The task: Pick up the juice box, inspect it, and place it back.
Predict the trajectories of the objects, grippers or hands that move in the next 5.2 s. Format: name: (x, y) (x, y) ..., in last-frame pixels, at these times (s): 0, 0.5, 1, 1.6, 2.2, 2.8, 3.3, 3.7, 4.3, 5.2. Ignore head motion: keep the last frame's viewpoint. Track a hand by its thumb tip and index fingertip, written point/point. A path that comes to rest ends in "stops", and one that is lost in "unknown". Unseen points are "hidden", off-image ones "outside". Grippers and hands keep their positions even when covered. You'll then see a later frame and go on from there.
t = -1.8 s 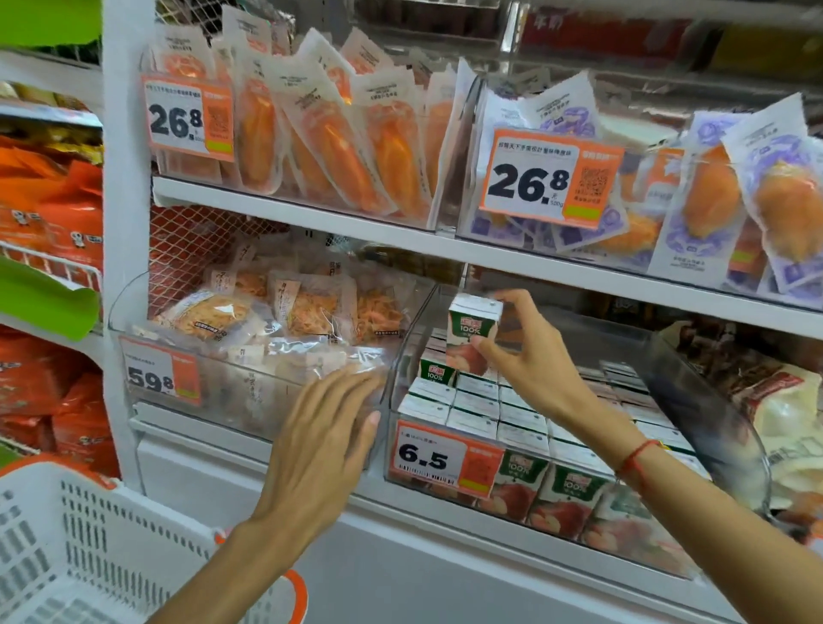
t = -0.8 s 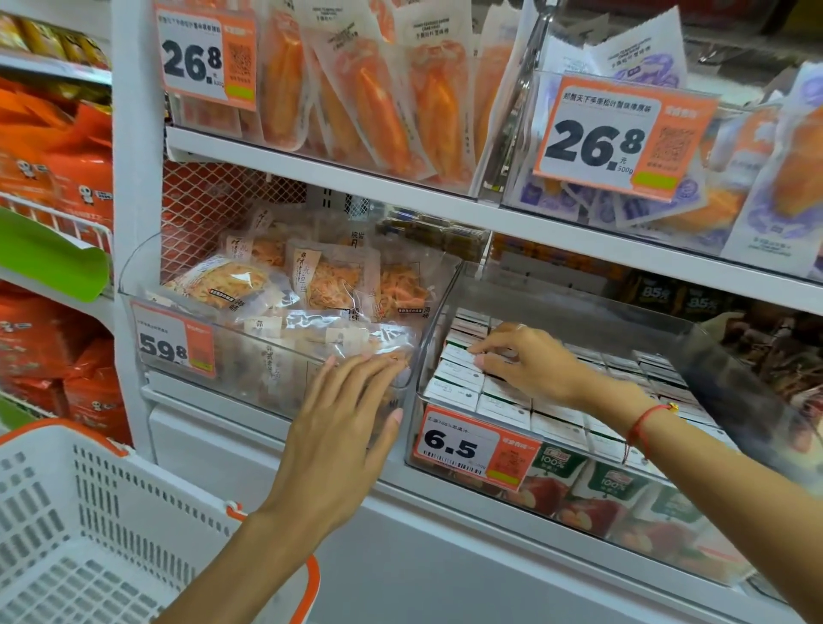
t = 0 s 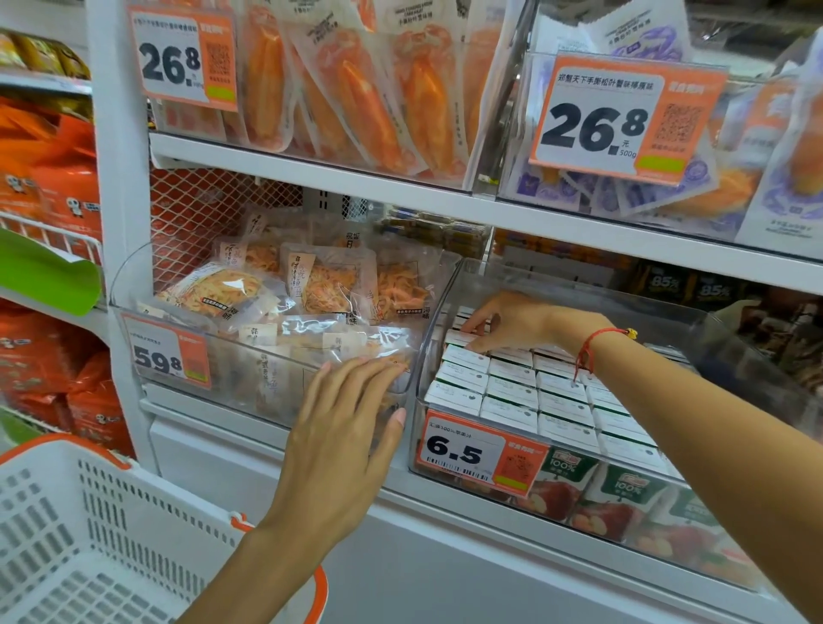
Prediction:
small apple juice box: (463, 340) (489, 317) (595, 468) (499, 483) (497, 484) (499, 484) (510, 489) (514, 479) (508, 469) (514, 484)
left hand: (399, 407)/(398, 368) (401, 391)/(406, 358) (561, 391)/(580, 391) (481, 442)/(498, 443) (480, 448)/(487, 439) (473, 448)/(485, 446) (498, 454)/(474, 421) (499, 446)/(498, 425) (490, 451)/(489, 431) (532, 486)/(507, 426)
right hand: (464, 345)/(459, 330) (495, 308)/(495, 276) (646, 363)/(584, 335) (517, 455)/(489, 450) (501, 509)/(484, 450) (495, 527)/(505, 447) (531, 473)/(515, 453) (511, 503)/(482, 456) (492, 512)/(522, 446) (515, 526)/(514, 454)

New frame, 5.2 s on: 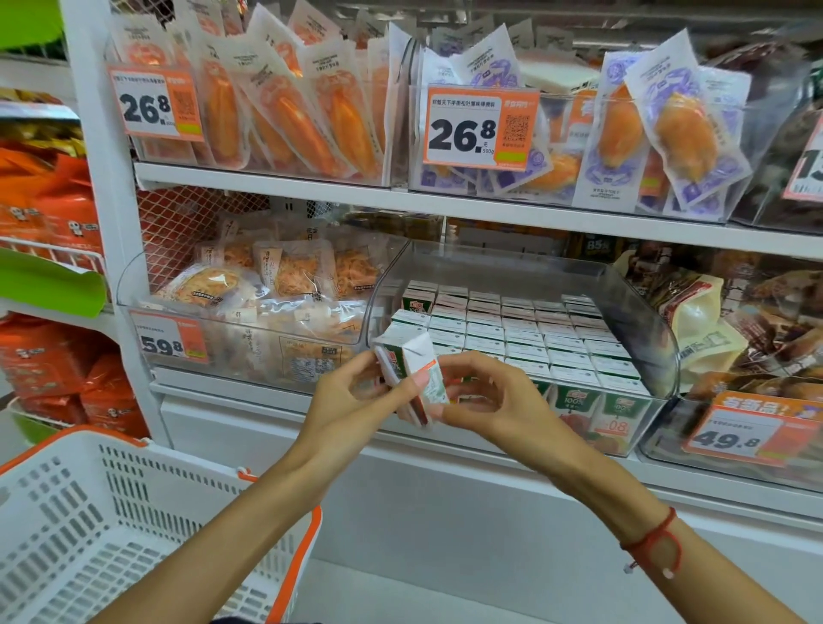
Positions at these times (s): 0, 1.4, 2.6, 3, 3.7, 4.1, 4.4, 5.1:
small apple juice box: (411, 374) (418, 385) (417, 361) (421, 364) (430, 267) (405, 280) (414, 295) (412, 306)
left hand: (428, 378)/(416, 348) (408, 357)/(409, 353) (410, 351)/(415, 348) (423, 363)/(394, 308) (377, 322)/(371, 292) stops
right hand: (425, 410)/(423, 366) (440, 407)/(426, 355) (427, 402)/(419, 357) (446, 359)/(433, 319) (425, 282)/(427, 251) (404, 273)/(410, 250) (417, 297)/(413, 279) (413, 307)/(409, 305)

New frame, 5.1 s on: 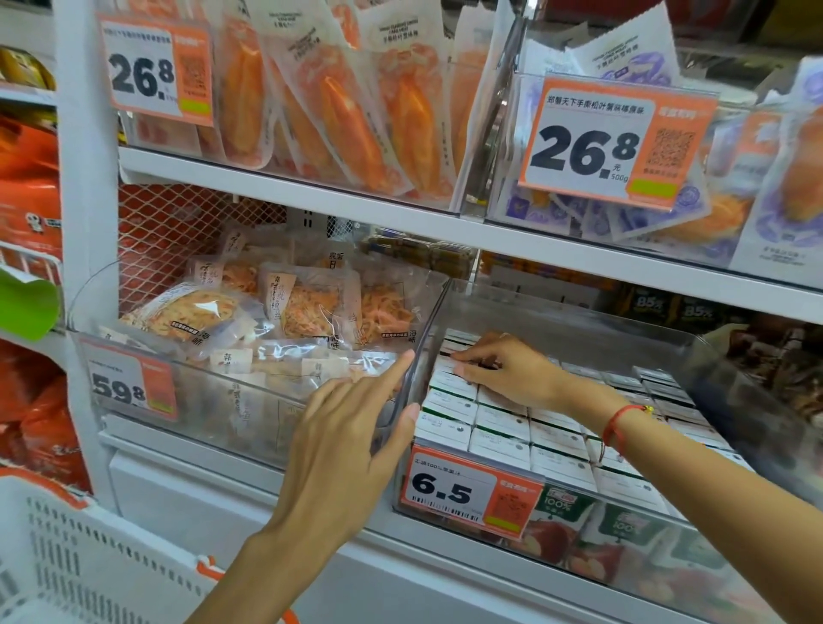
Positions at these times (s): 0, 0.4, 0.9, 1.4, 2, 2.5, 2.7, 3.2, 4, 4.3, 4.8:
small apple juice box: (455, 349) (455, 349) (456, 349) (488, 340) (513, 584) (488, 505) (489, 508) (482, 530) (494, 504) (499, 499) (493, 488)
left hand: (416, 401)/(409, 349) (413, 400)/(407, 349) (411, 402)/(404, 351) (416, 399)/(409, 336) (518, 520)/(490, 453) (464, 494)/(455, 458) (460, 501)/(452, 460) (499, 517)/(470, 488) (483, 489)/(494, 467) (494, 496)/(488, 472) (464, 481)/(481, 452)
right hand: (454, 366)/(446, 361) (464, 355)/(460, 346) (454, 354)/(457, 339) (496, 342)/(503, 306) (544, 466)/(502, 451) (511, 472)/(478, 482) (503, 508)/(487, 488) (485, 558)/(488, 489) (491, 556)/(479, 488) (471, 566)/(508, 455) (508, 548)/(513, 468)

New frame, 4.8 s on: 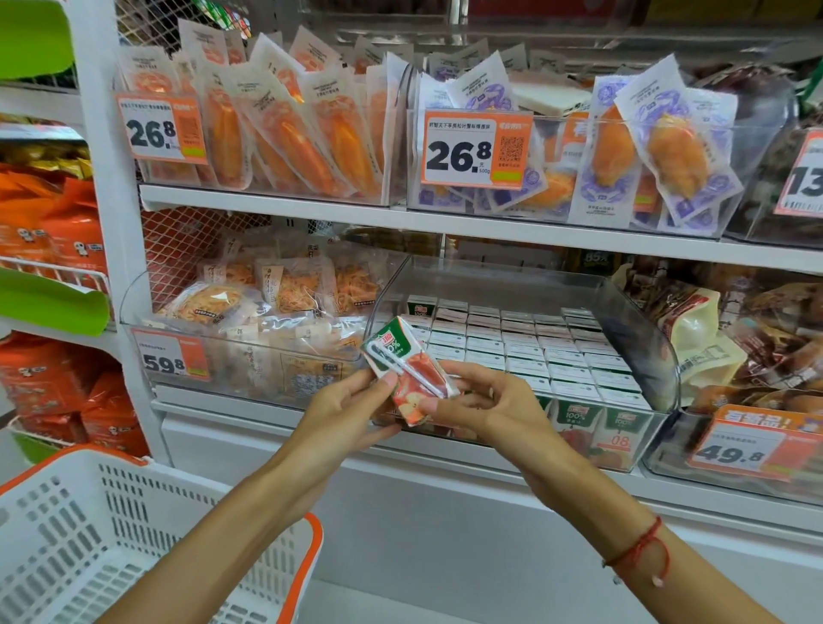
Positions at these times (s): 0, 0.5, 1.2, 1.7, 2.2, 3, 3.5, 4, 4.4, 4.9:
small apple juice box: (409, 372) (393, 381) (412, 385) (414, 377) (431, 372) (421, 392) (446, 405) (442, 405) (434, 354) (431, 377)
left hand: (395, 374)/(410, 360) (388, 366)/(398, 360) (406, 372)/(413, 360) (410, 376)/(404, 357) (428, 401)/(429, 337) (409, 379)/(403, 341) (430, 376)/(442, 390) (421, 375)/(431, 416) (455, 409)/(403, 315) (407, 372)/(404, 337)
right hand: (418, 402)/(426, 364) (408, 396)/(405, 377) (431, 396)/(416, 379) (405, 414)/(433, 358) (441, 393)/(440, 335) (433, 444)/(432, 325) (459, 377)/(438, 398) (458, 359)/(446, 411) (460, 373)/(443, 370) (445, 402)/(444, 375)

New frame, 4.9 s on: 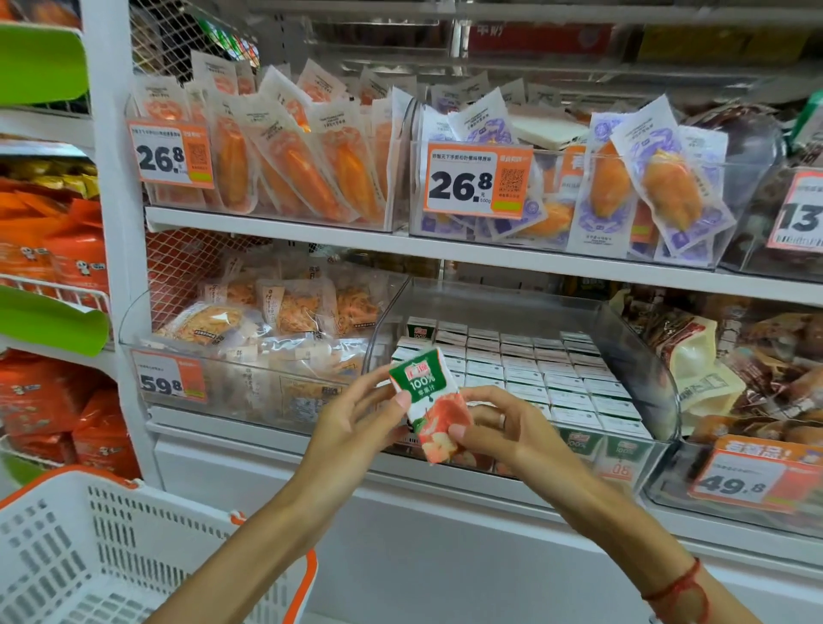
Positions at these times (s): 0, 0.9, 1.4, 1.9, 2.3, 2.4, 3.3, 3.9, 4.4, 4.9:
small apple juice box: (432, 405) (425, 308) (412, 315) (417, 333) stops
small apple juice box: (420, 327) (420, 327) (420, 327) (420, 327) (422, 323) (422, 323) (437, 418) (416, 427) (405, 415) (415, 410)
left hand: (408, 399)/(405, 363) (382, 346)/(383, 318) (377, 352)/(380, 324) (378, 348)/(379, 322) (376, 351)/(378, 322) (375, 352)/(377, 324) (428, 384)/(435, 361) (402, 398)/(410, 394) (384, 386)/(390, 380) (400, 384)/(409, 394)
right hand: (445, 430)/(445, 401) (429, 322)/(426, 291) (415, 319)/(417, 294) (431, 329)/(420, 326) (421, 328)/(418, 317) (419, 328)/(422, 320) (444, 365)/(442, 345) (436, 398)/(412, 416) (421, 430)/(404, 417) (405, 439)/(430, 402)

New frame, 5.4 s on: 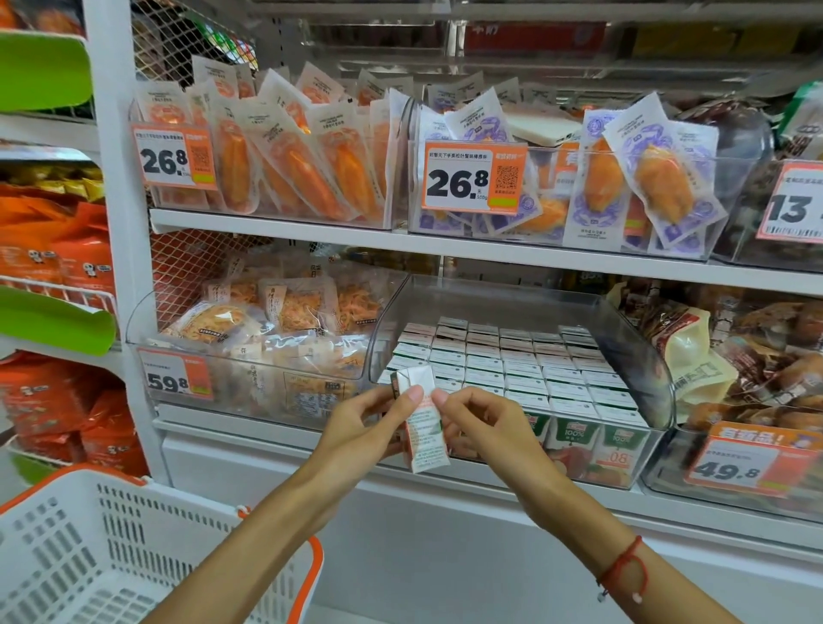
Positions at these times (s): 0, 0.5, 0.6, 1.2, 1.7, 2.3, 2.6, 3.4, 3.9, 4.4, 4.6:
small apple juice box: (420, 418) (412, 400) (414, 398) (416, 393) (415, 403) (428, 385) (434, 383) (435, 414) (428, 403) (442, 395) (438, 384)
left hand: (417, 392)/(424, 384) (406, 376)/(419, 375) (402, 375)/(414, 378) (400, 383)/(410, 372) (415, 384)/(403, 375) (439, 413)/(424, 356) (448, 417)/(429, 355) (422, 387)/(437, 397) (413, 366)/(414, 403) (429, 377)/(428, 392) (449, 415)/(413, 354)
right hand: (434, 393)/(428, 419) (418, 422)/(414, 396) (417, 421)/(421, 391) (429, 408)/(414, 396) (399, 456)/(428, 407) (444, 385)/(442, 367) (452, 385)/(444, 363) (447, 395)/(434, 381) (452, 380)/(434, 399) (466, 371)/(451, 394) (471, 371)/(437, 405)

